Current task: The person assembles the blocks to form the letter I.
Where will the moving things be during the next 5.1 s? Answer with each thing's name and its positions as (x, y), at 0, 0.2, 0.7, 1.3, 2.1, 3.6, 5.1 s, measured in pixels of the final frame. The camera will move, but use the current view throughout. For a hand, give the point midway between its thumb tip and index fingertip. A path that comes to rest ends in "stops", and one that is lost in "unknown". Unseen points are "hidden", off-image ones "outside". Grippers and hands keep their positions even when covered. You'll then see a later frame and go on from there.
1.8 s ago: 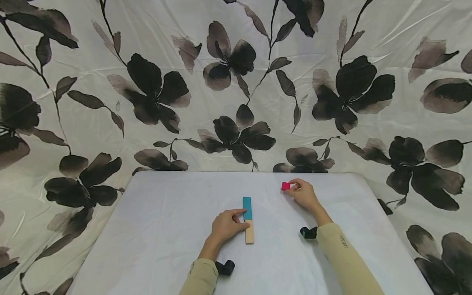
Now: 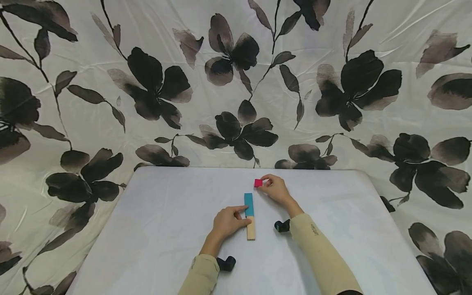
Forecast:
small red cube block: (258, 183) (256, 183) (251, 184) (249, 185) stops
right hand: (253, 183) (251, 183) (246, 184) stops

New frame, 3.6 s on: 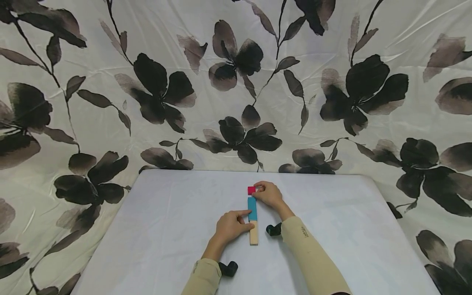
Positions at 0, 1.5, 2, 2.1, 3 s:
right hand: (247, 189) (248, 186) (249, 186) (249, 186) (258, 181)

